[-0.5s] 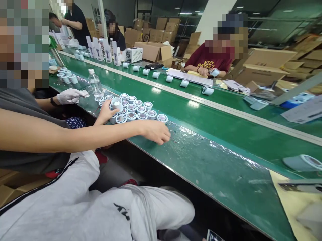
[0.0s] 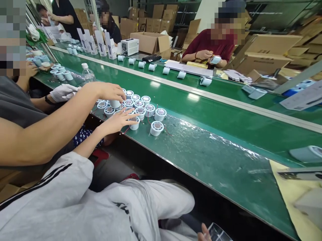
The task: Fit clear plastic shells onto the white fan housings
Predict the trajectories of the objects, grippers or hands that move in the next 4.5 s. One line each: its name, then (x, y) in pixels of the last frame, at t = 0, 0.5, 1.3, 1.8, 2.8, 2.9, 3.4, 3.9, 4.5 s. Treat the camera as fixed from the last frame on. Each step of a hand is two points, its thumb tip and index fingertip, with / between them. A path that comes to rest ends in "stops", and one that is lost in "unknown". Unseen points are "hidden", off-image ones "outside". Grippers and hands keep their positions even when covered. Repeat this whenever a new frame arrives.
white fan housing: (134, 123) (149, 148) (193, 214) (197, 223) (197, 233) (197, 233) (197, 238) (200, 234) outside
clear plastic shell: hidden hidden (203, 227) (203, 231) outside outside outside (203, 239) outside
left hand: (142, 126)/(146, 125) (150, 140)/(149, 142) (183, 229)/(202, 215) (186, 230)/(208, 218) (179, 235)/(215, 236) (178, 235)/(214, 236) (178, 236)/outside (183, 240)/(213, 229) (178, 236)/(216, 235)

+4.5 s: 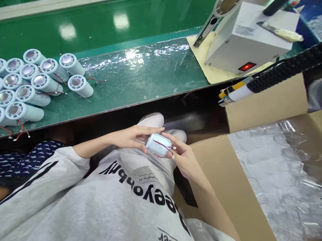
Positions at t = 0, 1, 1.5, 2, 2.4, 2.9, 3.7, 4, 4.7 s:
white fan housing: (158, 145) (163, 60) (166, 5) stops
white fan housing: (80, 86) (80, 86) (80, 86) (109, 111) (142, 135) (149, 134) (157, 136) (157, 140) (158, 140)
clear plastic shell: (161, 145) (164, 61) (166, 7) stops
clear plastic shell: hidden hidden hidden hidden (162, 127) (164, 135) (164, 138) (163, 141) (165, 142)
right hand: (164, 151)/(159, 133) (278, 178)/(275, 177) unknown

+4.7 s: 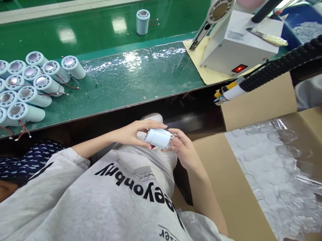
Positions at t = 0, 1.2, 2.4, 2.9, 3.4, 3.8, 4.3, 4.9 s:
white fan housing: (158, 138) (161, 137) hidden (123, 24) stops
white fan housing: (73, 68) (73, 68) hidden (73, 71) (129, 101) (153, 132) (157, 131) (160, 133)
clear plastic shell: (165, 140) (164, 138) hidden (123, 26) stops
clear plastic shell: hidden hidden hidden hidden (192, 127) (169, 128) (167, 133) (167, 135)
right hand: (171, 136)/(165, 132) (162, 148)/(164, 131) unknown

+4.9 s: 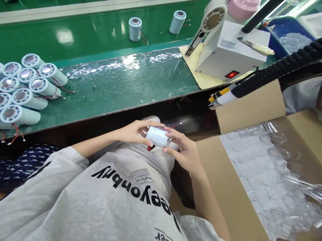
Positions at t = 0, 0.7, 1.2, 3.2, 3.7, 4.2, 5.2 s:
white fan housing: (157, 137) (158, 140) (158, 142) hidden (110, 28) stops
white fan housing: (53, 74) (53, 74) (53, 74) hidden (64, 68) (89, 87) (152, 133)
clear plastic shell: (163, 139) (164, 142) (163, 144) hidden (111, 29) stops
left hand: (154, 148)/(166, 128) (152, 152)/(168, 132) (152, 154)/(169, 134) unknown
right hand: (160, 148)/(163, 136) (170, 141)/(165, 134) (173, 132)/(163, 139) unknown

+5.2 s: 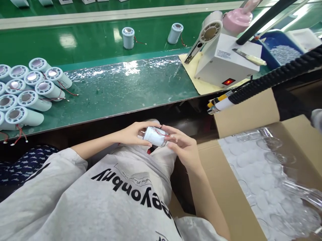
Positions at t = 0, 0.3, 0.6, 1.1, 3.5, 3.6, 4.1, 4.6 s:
white fan housing: (154, 136) (155, 138) (155, 141) (156, 143) hidden (111, 35) (116, 39) (116, 39)
white fan housing: (59, 77) (59, 77) (59, 77) (59, 77) hidden hidden (58, 81) (90, 100)
clear plastic shell: (162, 138) (161, 140) (161, 143) (161, 145) hidden (111, 36) (116, 40) (116, 40)
left hand: (153, 147)/(163, 129) (153, 150)/(165, 129) (152, 153)/(167, 133) (150, 155)/(166, 135) unknown
right hand: (164, 141)/(163, 140) (160, 149)/(161, 138) (162, 149)/(163, 137) (168, 142)/(163, 136) unknown

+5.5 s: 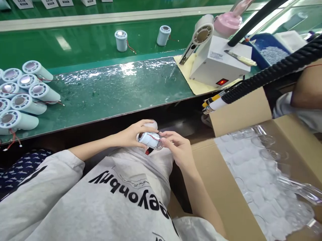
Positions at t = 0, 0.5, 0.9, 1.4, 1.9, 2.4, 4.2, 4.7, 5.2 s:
white fan housing: (149, 139) (152, 140) (153, 144) (154, 145) (154, 146) (154, 146) (108, 42) stops
white fan housing: (44, 92) (44, 92) (44, 92) (44, 92) (44, 92) (44, 92) hidden (34, 96) (87, 104)
clear plastic shell: (157, 142) (158, 143) (159, 146) (159, 146) (158, 147) (158, 147) (108, 43) stops
left hand: (150, 151)/(158, 133) (150, 150)/(159, 132) (148, 159)/(164, 136) (148, 157)/(163, 136) (147, 157)/(163, 136) (148, 156)/(162, 139) (83, 53)/(71, 51) (70, 98)/(56, 91) (96, 104)/(92, 100)
right hand: (160, 138)/(161, 146) (154, 153)/(155, 141) (156, 158)/(160, 141) (161, 150)/(160, 139) (165, 138)/(158, 143) (168, 134)/(149, 151) unknown

